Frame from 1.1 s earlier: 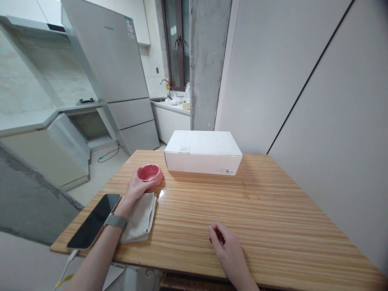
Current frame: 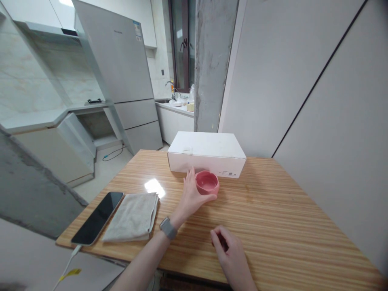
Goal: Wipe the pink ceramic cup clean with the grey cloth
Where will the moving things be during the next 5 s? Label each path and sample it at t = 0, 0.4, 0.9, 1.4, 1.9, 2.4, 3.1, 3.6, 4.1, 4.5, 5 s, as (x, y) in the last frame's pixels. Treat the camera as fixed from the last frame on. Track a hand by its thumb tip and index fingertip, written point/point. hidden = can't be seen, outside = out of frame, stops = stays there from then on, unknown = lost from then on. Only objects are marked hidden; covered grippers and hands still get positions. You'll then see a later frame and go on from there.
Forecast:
grey cloth: (133, 217) (134, 215) (179, 212) (210, 229) (226, 231) (233, 172) (214, 174) (215, 180) (218, 179) stops
left hand: (216, 196)/(198, 168) (133, 242)/(146, 213) (177, 232)/(182, 211) (211, 244)/(218, 224) (211, 199)/(204, 172) (215, 197)/(203, 171) (214, 201)/(203, 173) (216, 211)/(209, 177) (216, 206)/(206, 176) (214, 196)/(211, 174) (204, 183)/(214, 176)
right hand: (211, 231)/(213, 244) (211, 233)/(214, 247) (220, 224)/(209, 220) unknown

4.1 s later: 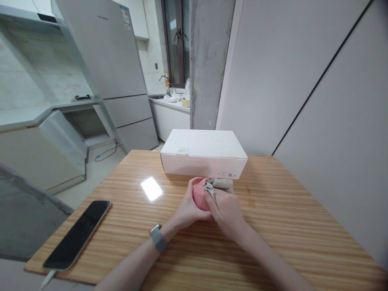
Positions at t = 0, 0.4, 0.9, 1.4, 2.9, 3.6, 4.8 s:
left hand: (216, 216)/(204, 180) (213, 206)/(210, 177) (202, 190)/(213, 180) (211, 201)/(216, 183) (205, 196)/(211, 187) (205, 196)/(215, 185) (212, 208)/(207, 179)
right hand: (206, 192)/(202, 198) (208, 191)/(205, 201) (207, 192)/(204, 204) (212, 190)/(210, 206) (216, 187)/(218, 207) (213, 192)/(214, 210) (213, 192)/(214, 209)

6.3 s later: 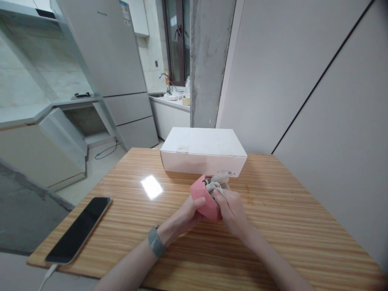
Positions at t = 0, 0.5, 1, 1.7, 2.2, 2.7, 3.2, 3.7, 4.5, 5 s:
grey cloth: (217, 184) (219, 185) (215, 189) (218, 186) (215, 192) (219, 185) (214, 192) (214, 188) (215, 186) (212, 192)
left hand: (207, 198)/(217, 187) (215, 215)/(220, 188) (192, 183)/(209, 181) (212, 209)/(216, 183) (193, 184)/(211, 185) (206, 207)/(216, 202) (189, 180)/(212, 187) (201, 191)/(214, 187) (196, 182)/(208, 179) (195, 182)/(207, 181)
right hand: (214, 190)/(214, 206) (216, 190)/(217, 208) (209, 200)/(207, 211) (216, 193)/(214, 208) (216, 208)/(208, 217) (221, 188)/(216, 206) (212, 207)/(207, 221) (215, 193)/(217, 211) (213, 195)/(213, 210) (195, 213)/(193, 209)

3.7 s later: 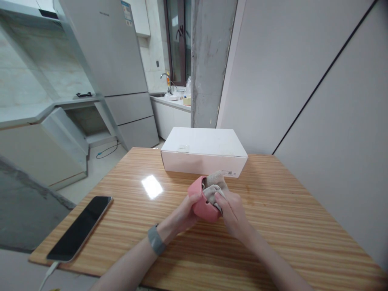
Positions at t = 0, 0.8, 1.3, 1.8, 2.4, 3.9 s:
grey cloth: (215, 188) (216, 186) (212, 192) (212, 194) (239, 178) (217, 175)
left hand: (201, 191)/(215, 188) (196, 182)/(209, 179) (195, 182)/(207, 181) unknown
right hand: (215, 193)/(217, 211) (213, 195)/(213, 210) (196, 213)/(194, 209) (201, 212)/(197, 216) (253, 169)/(244, 165) (223, 172)/(218, 172)

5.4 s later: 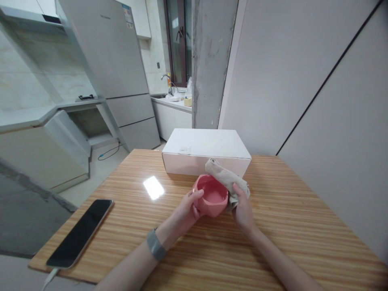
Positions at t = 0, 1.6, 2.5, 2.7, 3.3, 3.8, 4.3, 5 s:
pink ceramic cup: (211, 196) (210, 200) (210, 203) (207, 208) (213, 200) (219, 209) (210, 194) (208, 197)
grey cloth: (229, 180) (226, 180) (224, 191) (224, 193) (228, 182) (222, 180) (226, 181) (223, 187)
left hand: (203, 190)/(209, 185) (199, 187)/(207, 188) (198, 184)/(211, 190) (197, 185)/(207, 190) (200, 189)/(209, 188) (204, 194)/(212, 197) (203, 192)/(200, 185) (205, 193)/(201, 187)

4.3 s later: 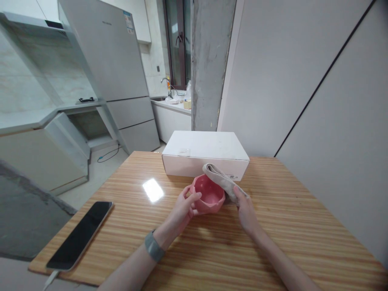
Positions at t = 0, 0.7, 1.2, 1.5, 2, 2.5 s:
pink ceramic cup: (209, 195) (207, 198) (213, 207) (210, 200) (214, 211) (210, 196)
grey cloth: (225, 182) (222, 188) (224, 190) (225, 191) (224, 191) (226, 188)
left hand: (202, 193)/(200, 186) (204, 194)/(200, 189) (201, 191)/(211, 194) (200, 191)/(204, 190) (201, 191)/(211, 198) (202, 192)/(207, 187)
right hand: (232, 184)/(222, 179) (222, 192)/(221, 183) unknown

